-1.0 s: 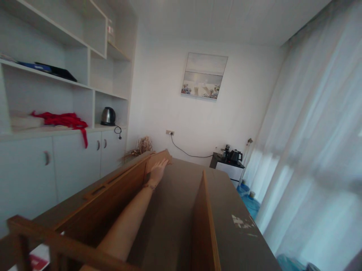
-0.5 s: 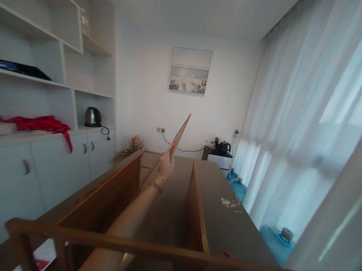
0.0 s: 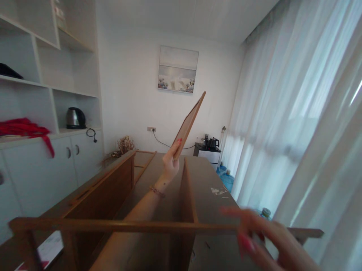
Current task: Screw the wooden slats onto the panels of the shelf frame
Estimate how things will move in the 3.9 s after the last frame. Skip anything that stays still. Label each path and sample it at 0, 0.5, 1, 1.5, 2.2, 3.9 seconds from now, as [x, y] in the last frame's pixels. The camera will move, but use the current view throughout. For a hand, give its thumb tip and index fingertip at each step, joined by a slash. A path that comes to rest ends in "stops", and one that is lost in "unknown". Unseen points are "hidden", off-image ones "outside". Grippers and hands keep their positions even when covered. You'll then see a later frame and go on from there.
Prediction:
wooden shelf panel: [189, 125] [215, 128] [266, 139] [259, 165] [244, 192] [262, 221]
left hand: [178, 153]/[180, 142] [200, 165]/[211, 156] [177, 181]/[179, 173] outside [259, 266]/[256, 246] [273, 197]/[269, 185]

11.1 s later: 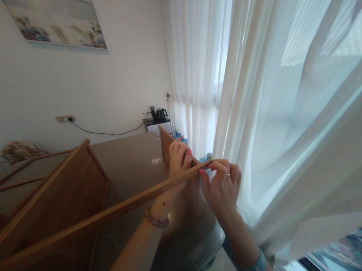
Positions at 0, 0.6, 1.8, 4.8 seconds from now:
wooden shelf panel: [179, 163] [178, 164] [153, 185] [174, 166]
left hand: [190, 149]/[191, 157] [189, 150]/[191, 155] [135, 163]/[149, 171] unknown
right hand: [202, 168]/[207, 168] [204, 167]/[204, 173] [205, 208]/[200, 212] [172, 145]/[176, 149]

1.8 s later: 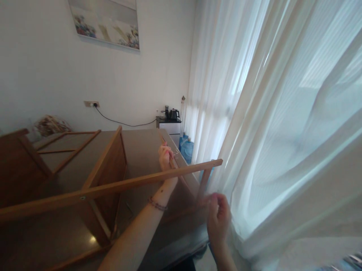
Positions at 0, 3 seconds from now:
wooden shelf panel: [174, 170] [187, 161]
right hand: [211, 196]/[206, 200] [189, 143]/[191, 148]

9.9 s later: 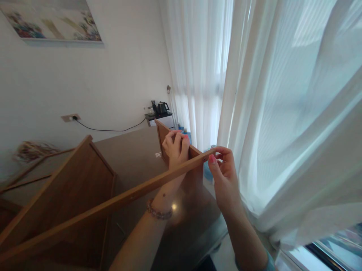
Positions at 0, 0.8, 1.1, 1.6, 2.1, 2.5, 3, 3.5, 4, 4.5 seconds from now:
wooden shelf panel: [179, 157] [173, 158] stops
left hand: [185, 138]/[187, 140] [190, 145]/[194, 149] [191, 145]/[195, 148] [190, 144]/[194, 147] stops
right hand: [208, 156]/[212, 151] [208, 156]/[216, 150] [205, 164]/[207, 159] [205, 160]/[205, 158] [204, 158]/[206, 158] [208, 158]/[207, 161] [205, 161]/[208, 158] [203, 158]/[208, 156] stops

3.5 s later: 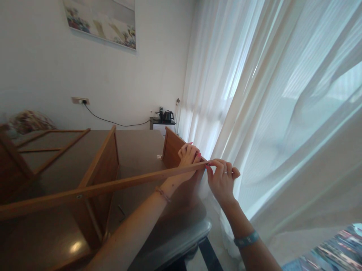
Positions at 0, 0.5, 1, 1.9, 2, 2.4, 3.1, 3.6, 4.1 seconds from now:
wooden shelf panel: [181, 161] [182, 161] [182, 161] [180, 162] [180, 162] [178, 161] [179, 164] [174, 161] [178, 161]
right hand: [207, 164]/[210, 164] [209, 163]/[210, 164] [207, 165]/[209, 164] [209, 165]/[209, 168] [209, 166]/[209, 169] [206, 165]/[208, 168] [211, 165]/[210, 171] [226, 165]/[216, 166] [210, 153]/[212, 158]

